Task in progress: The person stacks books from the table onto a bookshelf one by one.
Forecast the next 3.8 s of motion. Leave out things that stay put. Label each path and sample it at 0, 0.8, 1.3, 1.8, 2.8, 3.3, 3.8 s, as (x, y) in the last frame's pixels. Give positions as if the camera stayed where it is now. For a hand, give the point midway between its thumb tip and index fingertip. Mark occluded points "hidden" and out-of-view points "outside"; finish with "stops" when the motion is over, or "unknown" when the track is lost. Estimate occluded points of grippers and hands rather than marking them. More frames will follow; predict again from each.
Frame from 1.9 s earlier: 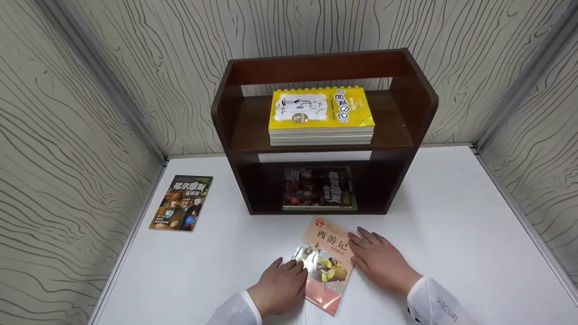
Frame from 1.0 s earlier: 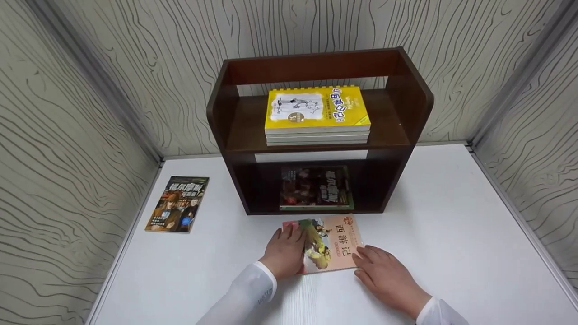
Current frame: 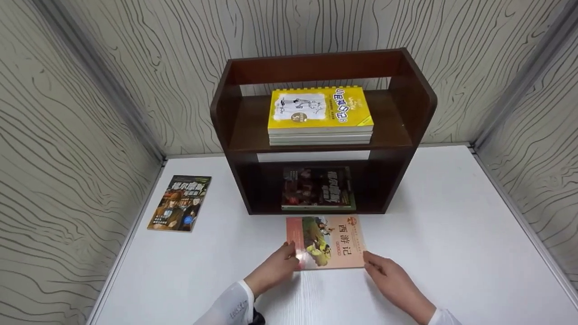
pink illustrated book: (326, 242) (326, 241) (328, 240) (328, 242) (322, 194) (318, 182) (317, 184)
left hand: (304, 257) (299, 255) (298, 258) (297, 258) (291, 215) (288, 198) (289, 201)
right hand: (370, 265) (383, 260) (380, 258) (376, 258) (371, 212) (362, 198) (359, 198)

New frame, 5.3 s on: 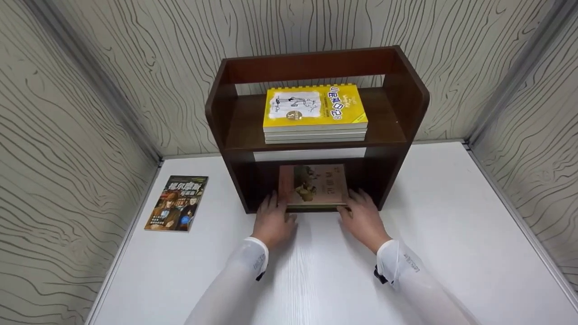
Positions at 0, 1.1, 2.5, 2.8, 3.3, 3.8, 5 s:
dark detective book: (177, 203) (177, 203) (180, 207) (192, 217) (216, 227) (225, 231) (272, 243)
left hand: (298, 213) (272, 244) (205, 240) (221, 245) (251, 251) (233, 240) (271, 266)
right hand: (347, 209) (344, 246) (289, 261) (290, 262) (293, 260) (297, 261) (302, 256)

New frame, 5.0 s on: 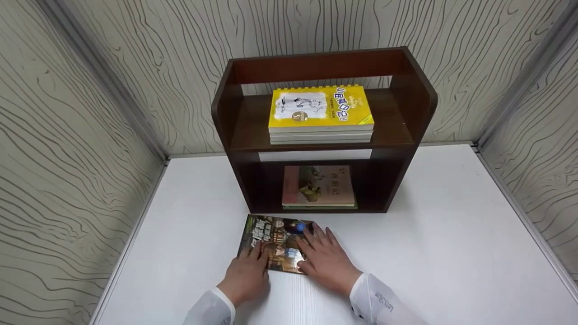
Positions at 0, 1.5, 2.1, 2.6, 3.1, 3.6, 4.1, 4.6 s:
dark detective book: (276, 244) (319, 259) (327, 250) (328, 250) (329, 251) (326, 257) (325, 243) (329, 238)
left hand: (275, 266) (312, 266) (323, 253) (324, 286) (323, 290) (315, 277) (314, 253) (317, 247)
right hand: (305, 257) (344, 281) (344, 285) (349, 279) (347, 241) (359, 260) (360, 268) (361, 266)

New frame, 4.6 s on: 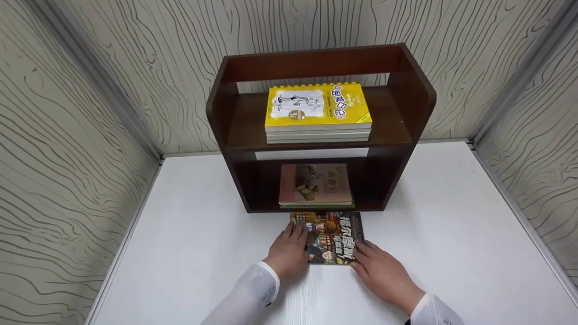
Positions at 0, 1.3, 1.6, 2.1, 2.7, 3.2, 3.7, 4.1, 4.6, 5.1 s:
dark detective book: (327, 237) (327, 236) (326, 234) (326, 234) (328, 234) (320, 204) (315, 179) stops
left hand: (315, 246) (296, 251) (295, 253) (297, 255) (296, 256) (289, 223) (286, 196) (287, 195) (290, 197) (290, 200)
right hand: (359, 264) (381, 255) (380, 253) (372, 252) (375, 251) (368, 223) (357, 197) (355, 195) stops

